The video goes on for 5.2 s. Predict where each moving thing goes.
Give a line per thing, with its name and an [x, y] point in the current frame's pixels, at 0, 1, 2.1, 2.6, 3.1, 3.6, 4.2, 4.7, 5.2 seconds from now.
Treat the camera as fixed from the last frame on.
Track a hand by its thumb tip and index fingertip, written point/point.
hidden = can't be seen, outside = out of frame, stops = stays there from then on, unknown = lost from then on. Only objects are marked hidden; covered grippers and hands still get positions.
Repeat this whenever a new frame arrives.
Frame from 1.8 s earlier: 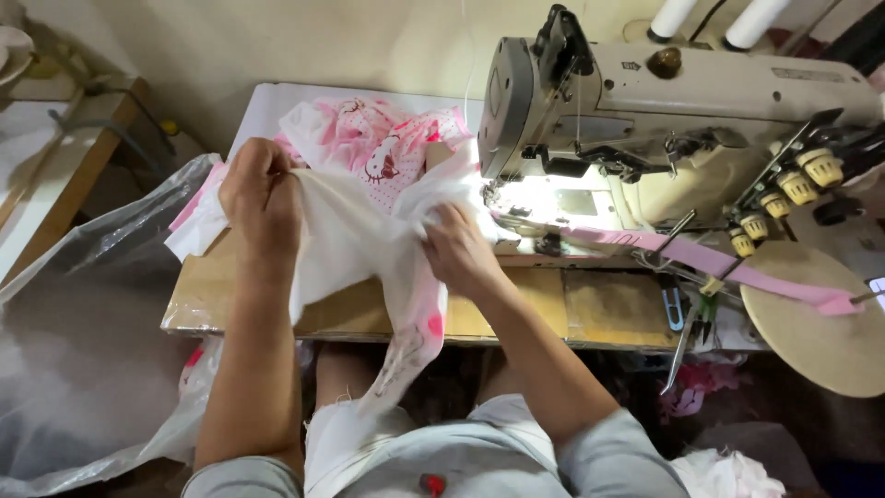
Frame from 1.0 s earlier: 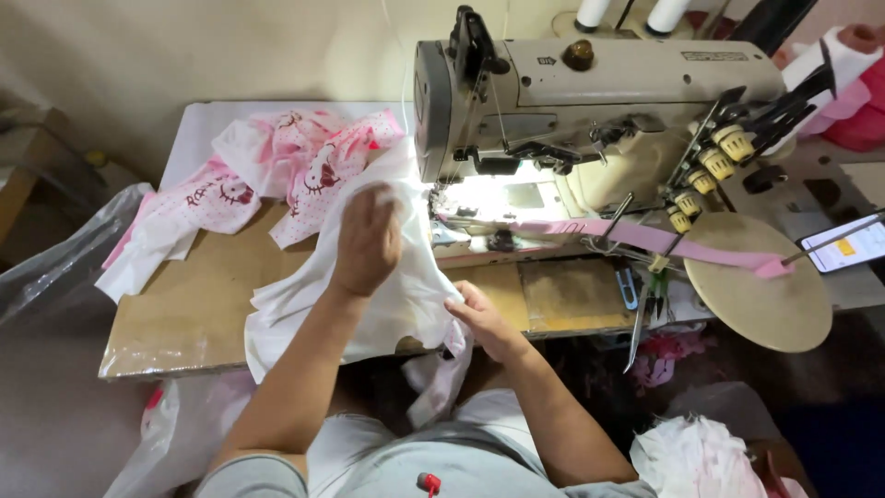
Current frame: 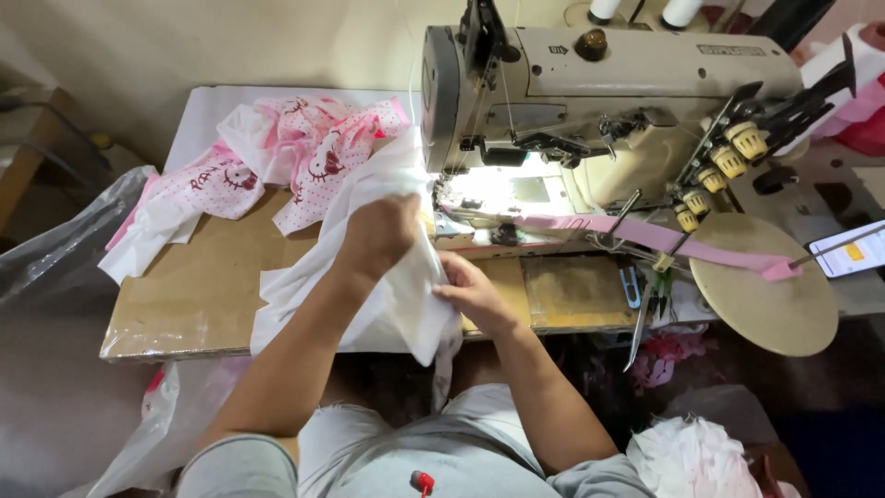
white and pink printed garment piece: [394, 284] [400, 278] [418, 228] [429, 243] [421, 239] [400, 229] [388, 180] [361, 154] [425, 285]
left hand: [405, 213]/[408, 209] [421, 245]/[434, 222] [395, 209]/[394, 186] [415, 310]/[429, 309] [400, 336]/[419, 326] [397, 203]/[389, 198] [413, 207]/[424, 190] [376, 155]/[387, 131] [411, 305]/[428, 259]
right hand: [427, 289]/[428, 259] [457, 300]/[461, 306] [450, 269]/[448, 247] [544, 314]/[535, 322] [456, 274]/[452, 283] [453, 263]/[450, 279] [454, 260]/[460, 234] [444, 247]/[442, 223] [439, 332]/[431, 322]

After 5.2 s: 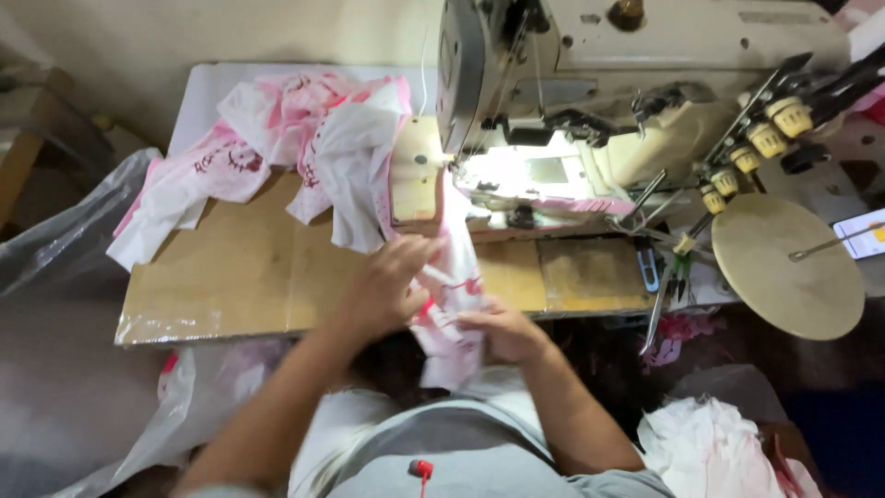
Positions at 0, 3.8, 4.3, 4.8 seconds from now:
roll of light pink binding tape: hidden [856, 50] outside outside
right hand: [454, 317]/[445, 307] [872, 63]/outside outside outside

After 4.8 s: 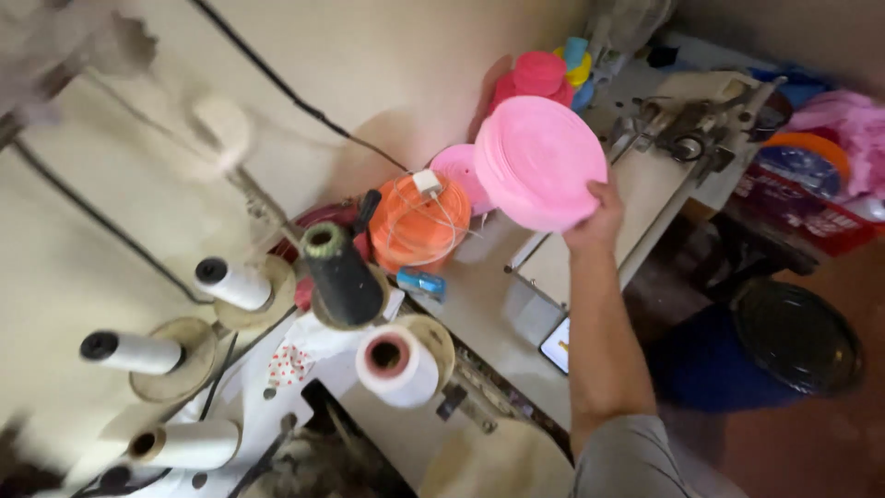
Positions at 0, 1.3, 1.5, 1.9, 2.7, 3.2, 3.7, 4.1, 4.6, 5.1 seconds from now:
roll of light pink binding tape: [542, 163] outside [505, 436] [497, 423] [506, 480] outside stops
right hand: [585, 182]/[596, 150] outside [617, 488]/[555, 474] [587, 441]/[534, 438] outside/[555, 465] outside outside outside outside outside

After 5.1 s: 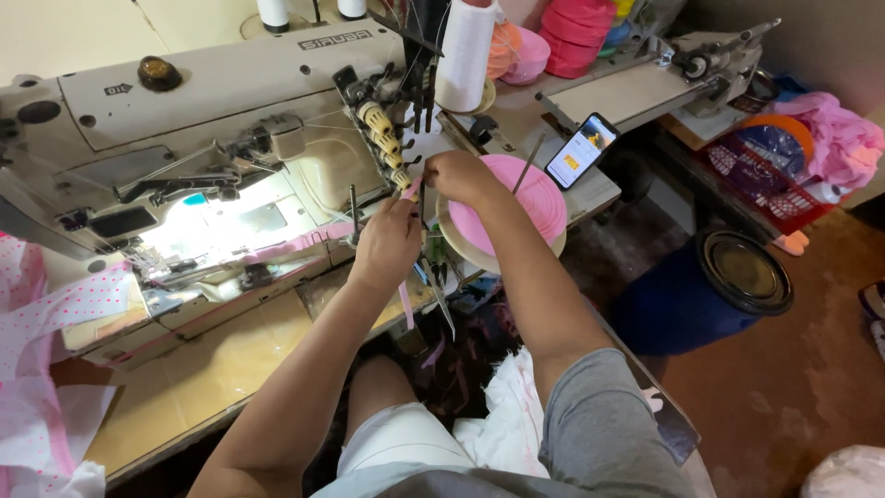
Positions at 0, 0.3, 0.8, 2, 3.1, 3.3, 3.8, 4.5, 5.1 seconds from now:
blue thread snips: [420, 274] [419, 270] [416, 265] [406, 304] hidden hidden hidden [418, 281] [418, 281]
left hand: [415, 221]/[415, 214] [418, 234]/[421, 234] [373, 273]/[384, 272] [366, 287]/[390, 254] [348, 287]/[374, 260] [352, 291]/[375, 262] [267, 256]/[265, 246] [268, 289]/[276, 275] [259, 303]/[262, 262]
right hand: [426, 182]/[425, 182] [429, 205]/[435, 202] [437, 285]/[429, 286] [385, 280]/[378, 275] [410, 266]/[406, 251] [386, 251]/[372, 243] [346, 242]/[354, 252] [293, 244]/[299, 249] [268, 258]/[281, 262]

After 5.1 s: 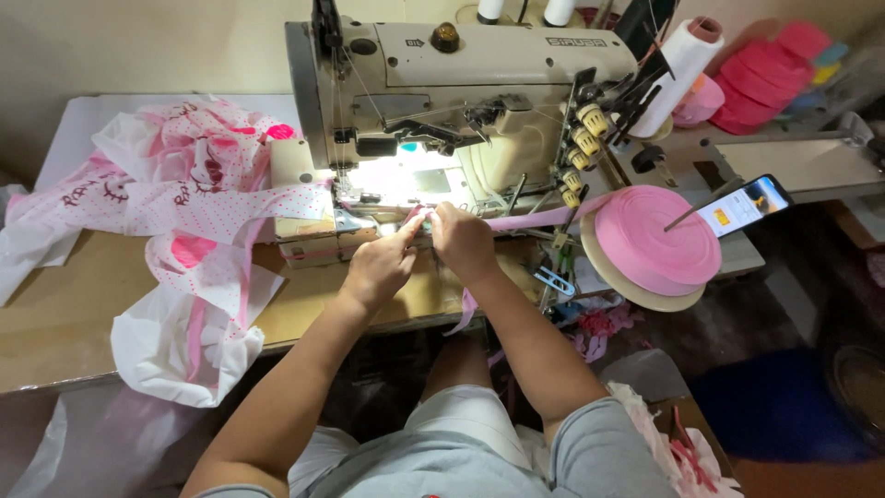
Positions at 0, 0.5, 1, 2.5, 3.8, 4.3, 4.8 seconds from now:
metal tweezers: [551, 319] [551, 319] [537, 320] [437, 223] [434, 222] [408, 237] [399, 234]
left hand: [412, 252]/[424, 218] [424, 250]/[422, 211] [431, 252]/[423, 210] [428, 257]/[418, 214] [439, 279]/[433, 232] [434, 286]/[432, 244] [424, 302]/[424, 273]
right hand: [433, 216]/[441, 223] [434, 224]/[437, 217] [547, 306]/[538, 294] [450, 246]/[443, 233] [448, 241]/[441, 229] [434, 256]/[421, 235] [422, 254]/[404, 231]

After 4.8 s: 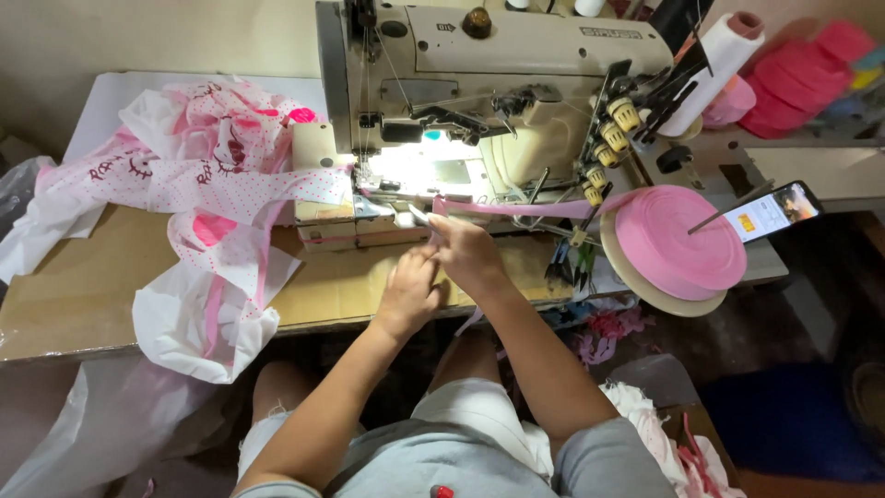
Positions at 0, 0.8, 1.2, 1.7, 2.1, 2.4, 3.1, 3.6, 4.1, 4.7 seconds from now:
metal tweezers: [422, 217] [404, 214] [407, 214] [415, 214] [423, 215] [407, 213] [415, 215] [452, 218] [454, 216] [460, 215]
left hand: [441, 289]/[442, 260] [368, 212]/[372, 203] [360, 186]/[360, 187] [344, 178]/[343, 191] [356, 178]/[351, 185] [330, 182]/[326, 178] [308, 187]/[309, 192] [356, 186]/[355, 186] [351, 181]/[354, 188] [262, 205]/[266, 200]
right hand: [443, 239]/[425, 216] [427, 233]/[413, 218] [431, 233]/[418, 218] [548, 296]/[536, 270] [436, 239]/[431, 222] [422, 230]/[414, 218] [432, 234]/[425, 220] [465, 235]/[458, 220] [467, 233]/[460, 219] [473, 233]/[464, 219]

